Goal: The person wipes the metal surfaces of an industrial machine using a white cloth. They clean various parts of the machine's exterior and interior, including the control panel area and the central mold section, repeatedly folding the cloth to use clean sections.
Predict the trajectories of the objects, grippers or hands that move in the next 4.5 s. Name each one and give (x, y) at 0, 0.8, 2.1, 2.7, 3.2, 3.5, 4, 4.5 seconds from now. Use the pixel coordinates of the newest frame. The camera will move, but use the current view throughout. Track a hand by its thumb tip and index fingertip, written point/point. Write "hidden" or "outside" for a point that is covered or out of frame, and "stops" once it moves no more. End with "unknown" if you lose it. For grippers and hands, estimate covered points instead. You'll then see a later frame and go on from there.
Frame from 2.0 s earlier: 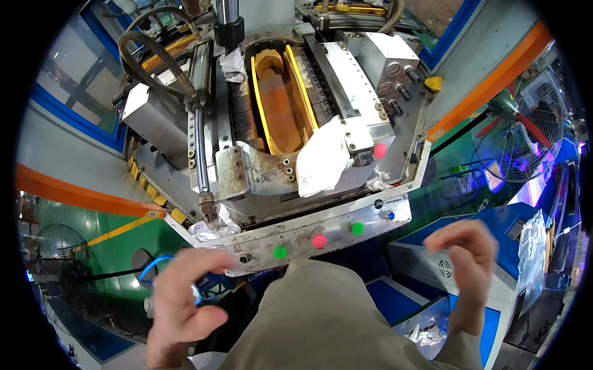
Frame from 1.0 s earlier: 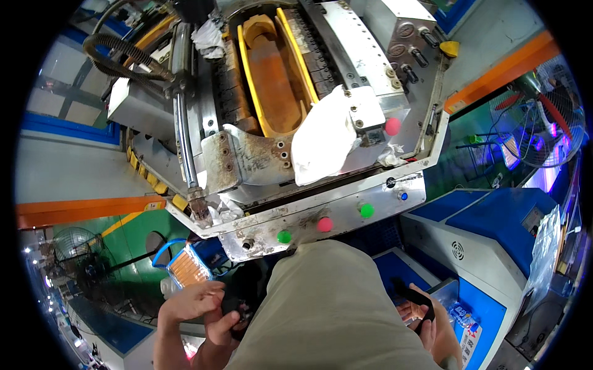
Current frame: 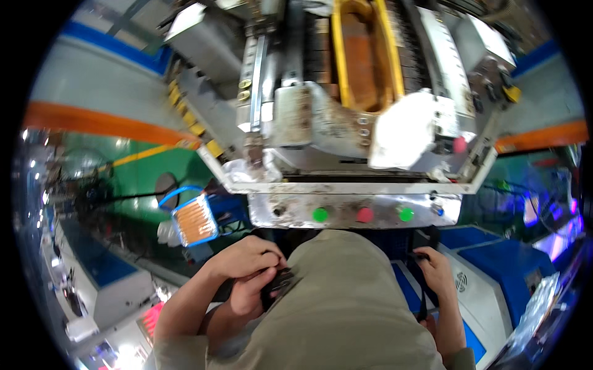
left hand: (276, 260)/(282, 264) (263, 242)/(268, 252) (291, 285)/(290, 287) (298, 312)/(288, 318) (274, 318)/(274, 315) (273, 281)/(272, 268) (263, 260)/(265, 242) (318, 246)/(316, 239)
right hand: (421, 263)/(417, 255) (406, 244)/(401, 239) (407, 228)/(403, 226) (395, 222)/(390, 220) (388, 221)/(384, 219) (392, 222)/(388, 221) (383, 230)/(381, 228) (350, 238)/(353, 230)

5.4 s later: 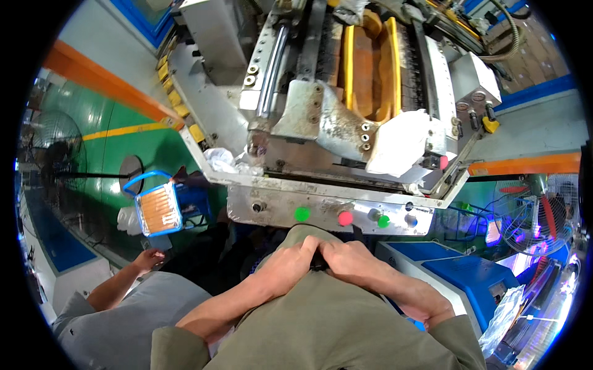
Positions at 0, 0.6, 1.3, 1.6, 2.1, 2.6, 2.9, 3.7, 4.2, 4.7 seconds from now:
white wiping cloth: (399, 143) (399, 143) (396, 139) (395, 141) (396, 139) (396, 140) (411, 169) (380, 141) (391, 130) (381, 128)
left hand: (312, 260)/(312, 246) (315, 279)/(320, 258) (315, 257)/(325, 239) (303, 256)/(311, 237) (292, 254)/(301, 235) (289, 251)/(302, 228) (276, 223)/(289, 192) (297, 202)/(312, 171) (293, 181)/(301, 145) (303, 173)/(305, 139)
right hand: (326, 263)/(323, 248) (335, 282)/(323, 256) (388, 178)/(391, 140) (400, 170)/(391, 146) (407, 165)/(394, 145) (399, 159)/(395, 149) (421, 189)/(419, 182) (395, 163)/(384, 146) (396, 152)/(388, 138) (385, 144)/(376, 134)

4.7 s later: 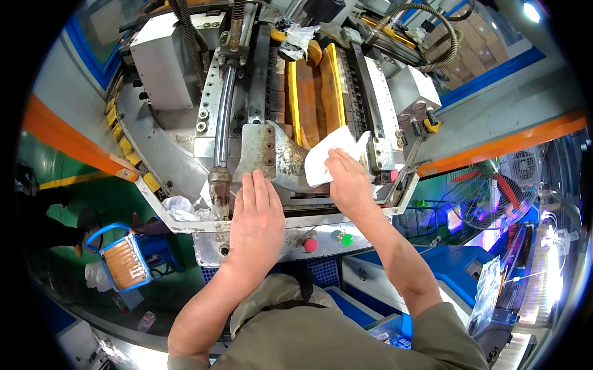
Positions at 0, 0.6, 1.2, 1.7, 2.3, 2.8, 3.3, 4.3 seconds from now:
white wiping cloth: (332, 155) (326, 151) (298, 132) (314, 103) (301, 162) (295, 172) (256, 154) (254, 161)
left hand: (267, 211)/(263, 179) (268, 215)/(263, 181) (265, 218)/(263, 182) (262, 219)/(260, 182) (260, 220)/(261, 182) (266, 222)/(260, 186) (244, 314)/(244, 289) (131, 288)/(170, 245)
right hand: (337, 170)/(328, 161) (339, 169)/(327, 158) (310, 152)/(302, 146) (332, 95)/(323, 85) (328, 150)/(316, 141) (316, 185)/(302, 179) (277, 173)/(259, 167) (270, 184)/(260, 180)

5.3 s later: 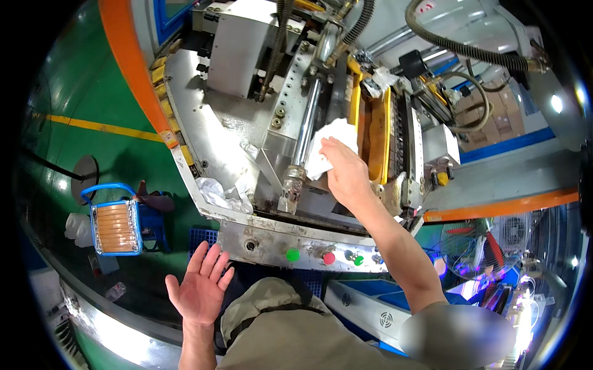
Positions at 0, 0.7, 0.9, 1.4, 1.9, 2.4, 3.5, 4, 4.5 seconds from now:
white wiping cloth: (331, 146) (328, 151) (330, 184) (330, 177) (330, 162) (322, 166) (330, 183) (277, 68) (282, 106)
left hand: (166, 275)/(205, 244) (157, 278)/(195, 246) (157, 276)/(193, 244) (153, 273)/(188, 245) (143, 270)/(178, 242) (141, 267)/(176, 239) (156, 274)/(190, 244) (112, 259)/(140, 233) (97, 243)/(127, 218)
right hand: (332, 167)/(325, 156) (331, 177)/(324, 166) (351, 190)/(338, 181) (341, 199)/(325, 186) (328, 179)/(320, 164) (328, 174)/(322, 167) (345, 182)/(332, 172) (295, 70)/(288, 67) (285, 114)/(289, 112)

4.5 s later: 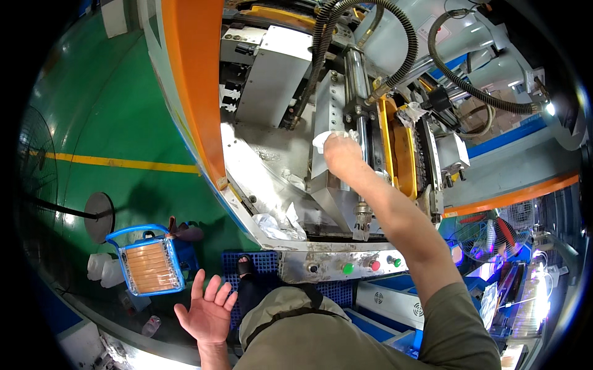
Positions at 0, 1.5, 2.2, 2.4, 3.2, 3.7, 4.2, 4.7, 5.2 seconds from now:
white wiping cloth: (328, 141) (333, 145) (333, 140) (332, 148) (330, 186) (351, 100) (331, 169) (324, 191) (357, 221)
left hand: (173, 304)/(200, 271) (161, 288)/(202, 272) (161, 294)/(198, 277) (161, 296)/(196, 277) (154, 293)/(187, 272) (156, 302)/(188, 279) (155, 303)/(189, 281) (172, 286)/(222, 271) (210, 304)/(258, 287)
right hand: (332, 149)/(335, 146) (334, 156)/(340, 154) (346, 141)/(347, 138) (345, 155)/(346, 153) (349, 176)/(342, 173) (364, 114)/(360, 108) (333, 189)/(334, 186) (327, 208)/(330, 198) (358, 233)/(362, 226)

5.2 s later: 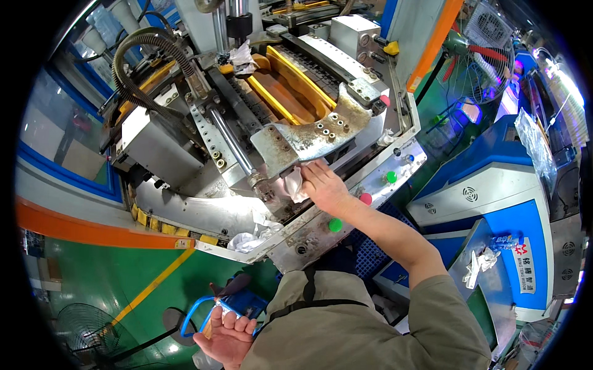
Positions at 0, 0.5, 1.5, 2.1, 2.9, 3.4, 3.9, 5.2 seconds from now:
white wiping cloth: (296, 183) (295, 186) (362, 135) (373, 118) (374, 82) (405, 89) (364, 152) (366, 135)
left hand: (193, 336)/(218, 308) (206, 327)/(235, 295) (244, 260)/(290, 231) (265, 270)/(299, 232) (277, 265)/(304, 231) (266, 272)/(293, 239) (234, 269)/(277, 243) (229, 278)/(273, 245)
right hand: (308, 191)/(304, 183) (299, 202)/(299, 194) (368, 148)/(366, 142) (368, 135)/(368, 130) (378, 103)/(375, 98) (411, 84)/(409, 80) (375, 157)/(373, 146) (363, 125)/(358, 118)

